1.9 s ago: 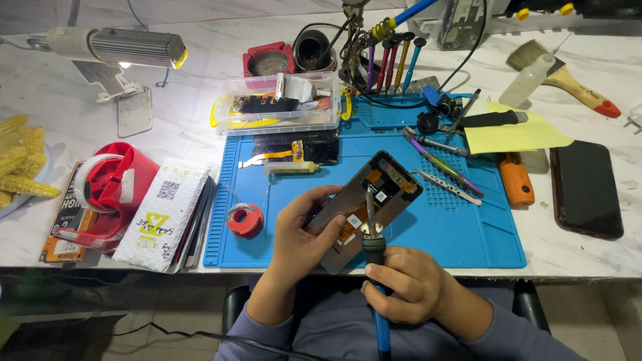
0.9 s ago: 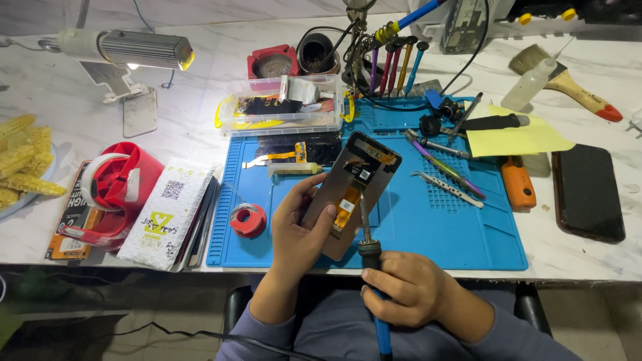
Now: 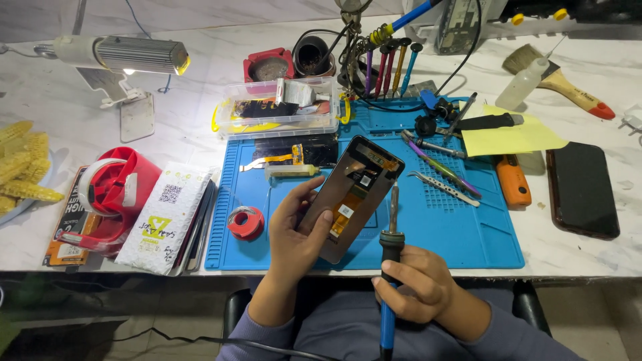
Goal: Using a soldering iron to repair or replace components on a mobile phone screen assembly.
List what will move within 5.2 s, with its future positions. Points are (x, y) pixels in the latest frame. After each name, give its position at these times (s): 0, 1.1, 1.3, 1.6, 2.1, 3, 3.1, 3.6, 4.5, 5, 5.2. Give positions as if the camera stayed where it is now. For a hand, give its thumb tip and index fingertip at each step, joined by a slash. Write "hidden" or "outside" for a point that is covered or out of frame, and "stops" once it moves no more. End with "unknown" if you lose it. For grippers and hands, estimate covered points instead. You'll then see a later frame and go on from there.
phone screen assembly with ribbon cable: (350, 200) (356, 205) (357, 204) (357, 205) (356, 204) (369, 215) (372, 218) (367, 212) stops
left hand: (328, 211)/(321, 180) (336, 215)/(328, 188) (336, 214)/(328, 187) (337, 215)/(328, 190) (336, 213)/(328, 188) (351, 224)/(347, 201) (354, 225)/(350, 203) (348, 220)/(342, 196) stops

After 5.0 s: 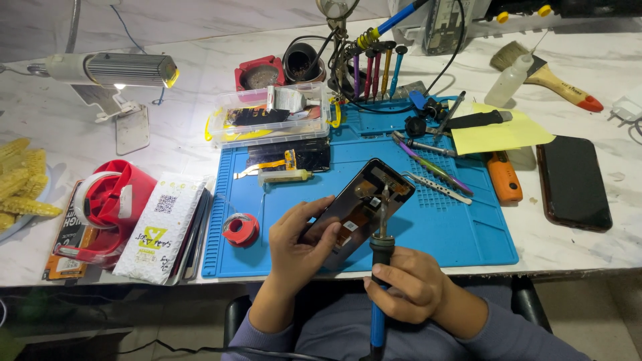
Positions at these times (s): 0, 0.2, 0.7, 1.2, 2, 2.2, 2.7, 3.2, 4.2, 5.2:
left hand: (335, 222)/(330, 198) (336, 222)/(329, 198) (335, 220)/(328, 198) (332, 219)/(325, 196) (329, 217)/(319, 194) stops

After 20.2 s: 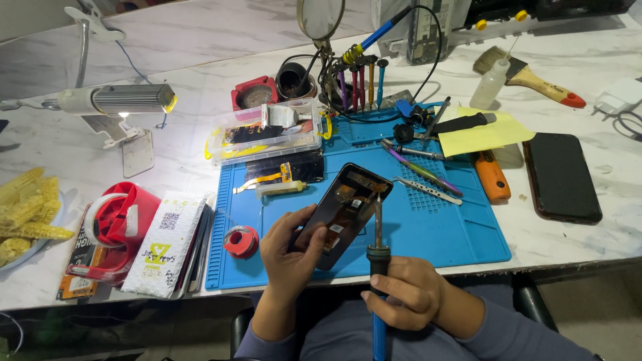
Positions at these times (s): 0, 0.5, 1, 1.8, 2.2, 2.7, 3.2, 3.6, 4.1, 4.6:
phone screen assembly with ribbon cable: (341, 216) (343, 217) (341, 216) (339, 214) (341, 215) (319, 205) (302, 205) (287, 200) (286, 198) (280, 194)
blue-handled soldering iron: (378, 275) (381, 272) (380, 272) (378, 275) (379, 274) (384, 282) (347, 275) (281, 287) (282, 277) (350, 261)
left hand: (322, 227)/(313, 207) (322, 228)/(315, 208) (320, 226)/(313, 208) (319, 225)/(310, 205) (321, 226)/(312, 206) (302, 217)/(291, 196) (296, 221)/(276, 197) (282, 216)/(265, 196) (285, 216)/(268, 197) (271, 215)/(255, 203)
right hand: (367, 286)/(371, 294) (367, 287)/(371, 289) (366, 286)/(371, 290) (366, 288)/(370, 294) (367, 286)/(372, 293) (359, 302)/(371, 306) (355, 305)/(358, 273) (293, 330)/(290, 284) (284, 314)/(288, 258) (351, 281)/(350, 235)

